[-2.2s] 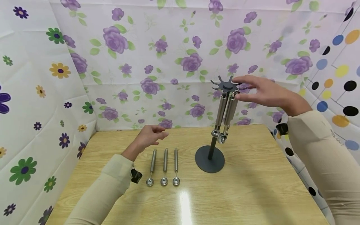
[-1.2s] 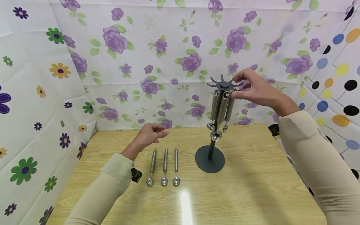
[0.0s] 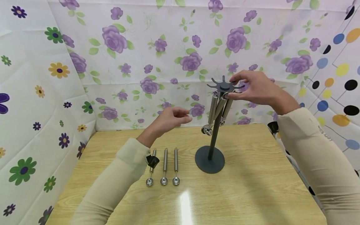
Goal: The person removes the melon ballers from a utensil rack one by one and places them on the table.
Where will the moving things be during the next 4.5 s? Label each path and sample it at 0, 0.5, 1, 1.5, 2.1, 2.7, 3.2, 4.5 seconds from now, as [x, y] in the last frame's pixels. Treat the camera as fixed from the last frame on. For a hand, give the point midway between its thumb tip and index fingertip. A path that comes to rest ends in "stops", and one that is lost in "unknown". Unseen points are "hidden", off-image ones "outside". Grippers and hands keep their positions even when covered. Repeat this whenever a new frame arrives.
dark gray rotating utensil rack: [215, 130] [214, 131] [211, 130] [208, 129] stops
small steel melon baller: [211, 112] [211, 112] [206, 107] [198, 106] [201, 104] [199, 104] [194, 104] [165, 122]
left hand: [188, 116] [202, 109] [206, 105] [202, 100] [201, 99] [199, 99] [192, 100] [165, 118]
right hand: [226, 90] [224, 92] [222, 92] [219, 92] [218, 90] [218, 88] [220, 87] [223, 87]

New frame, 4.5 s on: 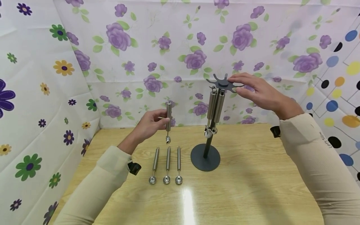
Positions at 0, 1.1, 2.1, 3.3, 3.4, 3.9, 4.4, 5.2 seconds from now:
small steel melon baller: [169, 122] [153, 141] [140, 159] [144, 164] [144, 164] [145, 164] [146, 165] [147, 173]
left hand: [169, 116] [154, 134] [143, 148] [146, 155] [146, 155] [147, 158] [145, 155] [185, 121]

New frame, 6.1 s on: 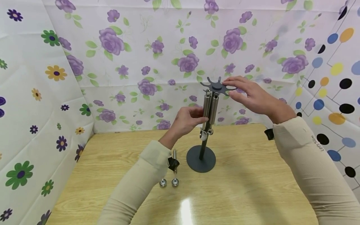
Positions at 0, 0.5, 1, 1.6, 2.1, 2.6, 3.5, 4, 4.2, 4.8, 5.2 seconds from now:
large steel melon baller: [205, 115] [201, 117] [194, 117] [177, 124] [159, 131] [148, 140] [133, 155] [129, 162] [128, 165] [129, 170] [129, 172]
left hand: [205, 116] [201, 117] [194, 117] [177, 123] [161, 129] [149, 136] [135, 150] [131, 156] [131, 159] [132, 165] [132, 167]

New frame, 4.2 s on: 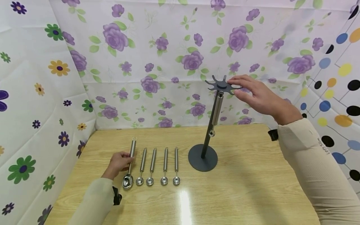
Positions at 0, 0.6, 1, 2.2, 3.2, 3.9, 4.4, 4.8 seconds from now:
left hand: [132, 156] [133, 163] [133, 164] [155, 139] [205, 121] [215, 122] [214, 123] [209, 125]

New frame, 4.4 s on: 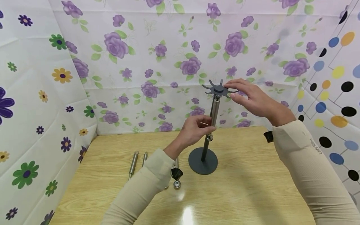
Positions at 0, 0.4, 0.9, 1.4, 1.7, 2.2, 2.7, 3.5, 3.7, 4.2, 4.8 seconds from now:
small steel melon baller: [214, 118] [210, 119] [207, 119] [192, 119] [179, 123] [156, 130] [143, 136] [128, 148] [124, 151] [122, 158] [118, 170]
left hand: [212, 126] [207, 127] [203, 127] [190, 127] [178, 129] [157, 135] [144, 140] [129, 150] [126, 152] [122, 161] [118, 170]

